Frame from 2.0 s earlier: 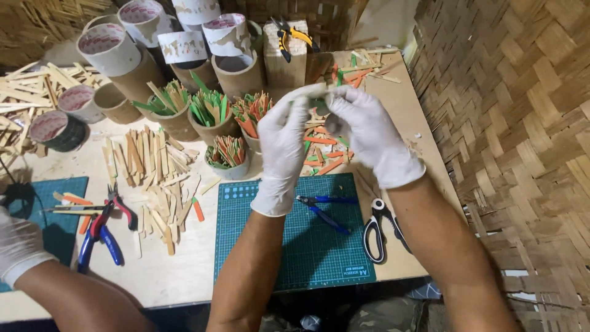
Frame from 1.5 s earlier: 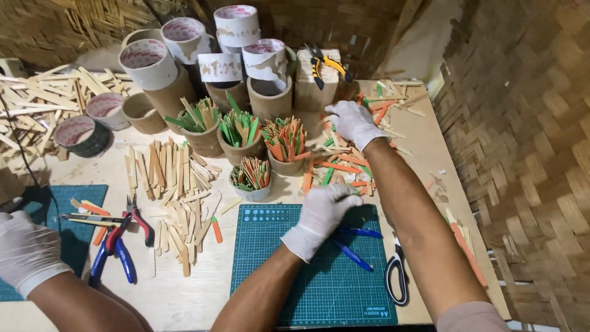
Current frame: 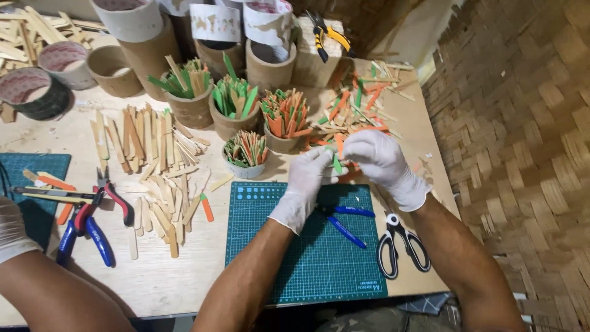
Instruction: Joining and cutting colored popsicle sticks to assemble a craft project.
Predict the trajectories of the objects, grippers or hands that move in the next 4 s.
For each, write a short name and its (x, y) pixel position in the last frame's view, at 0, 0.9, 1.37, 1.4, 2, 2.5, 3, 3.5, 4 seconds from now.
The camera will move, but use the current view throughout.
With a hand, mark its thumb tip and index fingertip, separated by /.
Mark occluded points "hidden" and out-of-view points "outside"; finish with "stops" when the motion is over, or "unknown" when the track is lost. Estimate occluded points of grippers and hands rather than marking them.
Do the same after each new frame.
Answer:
bunch of short colored popsicle stick pieces: (336, 163) (334, 184) (337, 180) (337, 180) (340, 176) (329, 166) (340, 178) (336, 167) (317, 159)
left hand: (331, 153)/(333, 150) (333, 165)/(340, 163) (345, 172)/(350, 175) (346, 172)/(352, 175) (350, 178)/(359, 179) (338, 167)/(346, 163) (328, 154)/(351, 164) (344, 169)/(347, 161) (325, 155)/(329, 153)
right hand: (346, 152)/(341, 154) (345, 125)/(341, 119) (326, 113)/(326, 107) (327, 109)/(327, 104) (331, 96)/(329, 93) (338, 98)/(335, 94) (348, 150)/(338, 143) (335, 115)/(332, 114) (356, 135)/(356, 126)

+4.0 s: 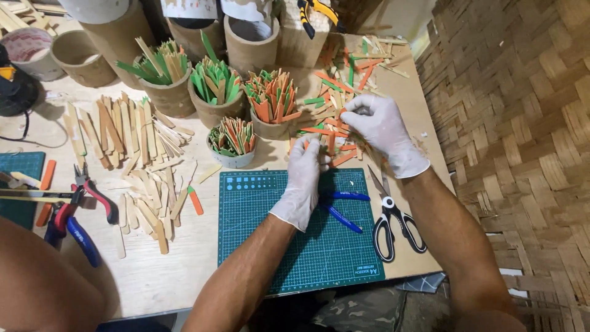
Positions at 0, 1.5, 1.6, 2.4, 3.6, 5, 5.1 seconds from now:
bunch of short colored popsicle stick pieces: (306, 146) (325, 150) (327, 152) (316, 149) (320, 149) (298, 154) (298, 154)
left hand: (315, 141)/(319, 139) (335, 148)/(335, 149) (336, 151)/(336, 151) (321, 135)/(321, 143) (329, 136)/(328, 137) (303, 134)/(306, 131) (300, 132)/(302, 130)
right hand: (346, 119)/(345, 109) (339, 147)/(339, 140) (338, 148)/(338, 140) (343, 158)/(340, 154) (341, 145)/(344, 137) (346, 145)/(346, 145) (348, 141)/(348, 140)

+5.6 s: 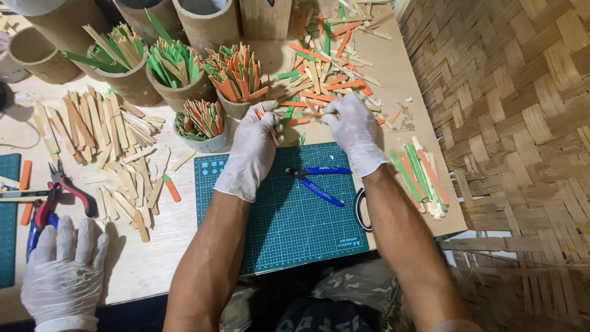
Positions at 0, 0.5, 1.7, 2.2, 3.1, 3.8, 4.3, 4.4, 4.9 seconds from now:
bunch of short colored popsicle stick pieces: (267, 124) (271, 120) (270, 118) (275, 118) (277, 120) (287, 124) (281, 117) (286, 118) (287, 122)
green popsicle stick piece: hidden hidden hidden hidden hidden (327, 98) (298, 122) (303, 122) (307, 126)
left hand: (276, 116)/(276, 102) (279, 124)/(283, 115) (278, 112)/(284, 116) (286, 114)/(288, 117) (286, 117)/(292, 116) (308, 126)/(306, 115) (299, 113)/(296, 118) (304, 114)/(301, 119) (308, 119)/(305, 120)
right hand: (324, 118)/(327, 111) (327, 86)/(328, 84) (321, 61)/(319, 54) (318, 82)/(317, 70) (330, 106)/(332, 98) (332, 103)/(327, 85) (360, 121)/(352, 119) (371, 124)/(363, 126) (357, 117)/(356, 107)

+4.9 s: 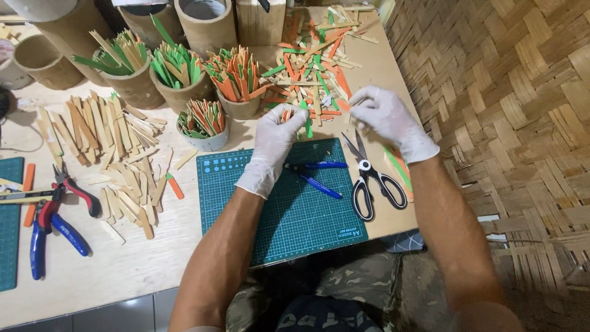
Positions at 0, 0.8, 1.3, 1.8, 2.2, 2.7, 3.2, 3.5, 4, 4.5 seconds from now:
bunch of short colored popsicle stick pieces: (287, 116) (294, 120) (293, 118) (292, 124) (296, 122) (299, 122) (282, 115) (286, 118) (292, 120) (323, 137)
left hand: (307, 112)/(304, 114) (313, 125)/(312, 117) (310, 121)/(307, 118) (271, 94)/(302, 101) (280, 98)/(304, 99) (297, 104)/(307, 103) (293, 122)/(287, 99) (294, 116)/(287, 105) (299, 119)/(298, 99) (319, 153)/(296, 94)
right hand: (352, 112)/(351, 103) (320, 122)/(319, 114) (327, 118)/(324, 112) (319, 121)/(318, 123) (310, 126)/(311, 121) (310, 125)/(311, 120) (303, 147)/(307, 129) (302, 136)/(307, 124) (307, 141)/(310, 145) (309, 149)/(310, 129)

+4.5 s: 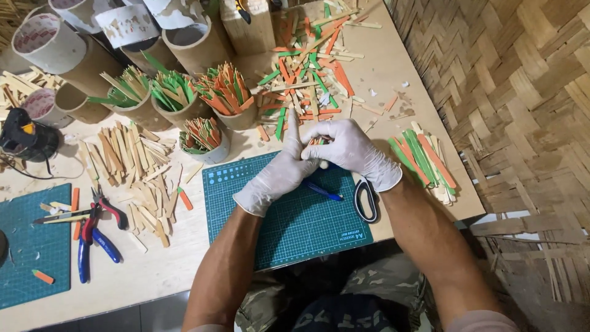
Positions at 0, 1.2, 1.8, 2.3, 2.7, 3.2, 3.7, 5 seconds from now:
bunch of short colored popsicle stick pieces: (317, 144) (266, 163) (188, 143) (189, 144) (188, 145) hidden hidden (193, 150)
plain wooden stick piece: hidden hidden hidden (306, 148) (308, 139) (327, 120) (322, 116) (300, 134)
left hand: (315, 160)/(286, 105) (278, 172)/(272, 167) (203, 148)/(197, 144) (204, 152)/(193, 147) (204, 153)/(189, 143) (202, 136)/(188, 111) (232, 140)/(232, 116) (291, 129)/(287, 118)
right hand: (303, 158)/(303, 138) (282, 169)/(281, 143) (293, 150)/(288, 133) (294, 152)/(288, 141) (298, 144)/(295, 130) (315, 116)/(315, 112) (328, 134)/(317, 103) (305, 141)/(304, 128)

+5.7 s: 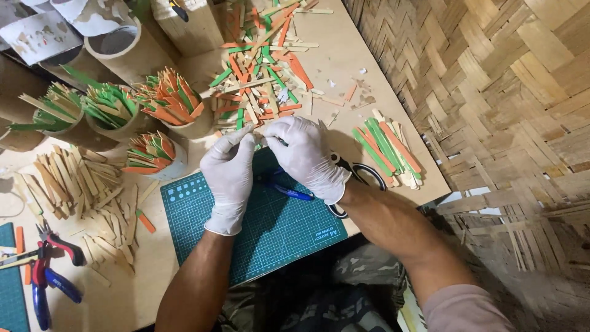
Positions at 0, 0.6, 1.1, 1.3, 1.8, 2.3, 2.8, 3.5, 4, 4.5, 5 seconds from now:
plain wooden stick piece: (258, 135) (269, 276) (363, 109) hidden hidden hidden hidden hidden hidden hidden hidden
short green popsicle stick piece: hidden hidden hidden (361, 100) (281, 136) (249, 124) (257, 133) (255, 127) (258, 126) (256, 137) hidden
left hand: (255, 140)/(250, 125) (217, 127)/(226, 120) (239, 133)/(242, 122) (247, 134)/(249, 124) (273, 143)/(264, 123) (234, 128)/(235, 127) (245, 132)/(245, 130) (247, 131)/(249, 135) (249, 133)/(252, 139) (252, 135)/(262, 137) (254, 139)/(263, 134)
right hand: (265, 134)/(266, 136) (285, 267)/(276, 269) (376, 105)/(369, 103) (374, 101)/(371, 103) (298, 150)/(286, 143) (256, 123)/(259, 117) (265, 123)/(262, 126) (265, 121)/(261, 121) (262, 120)/(265, 119) (254, 130)/(252, 133) (256, 135)/(250, 135)

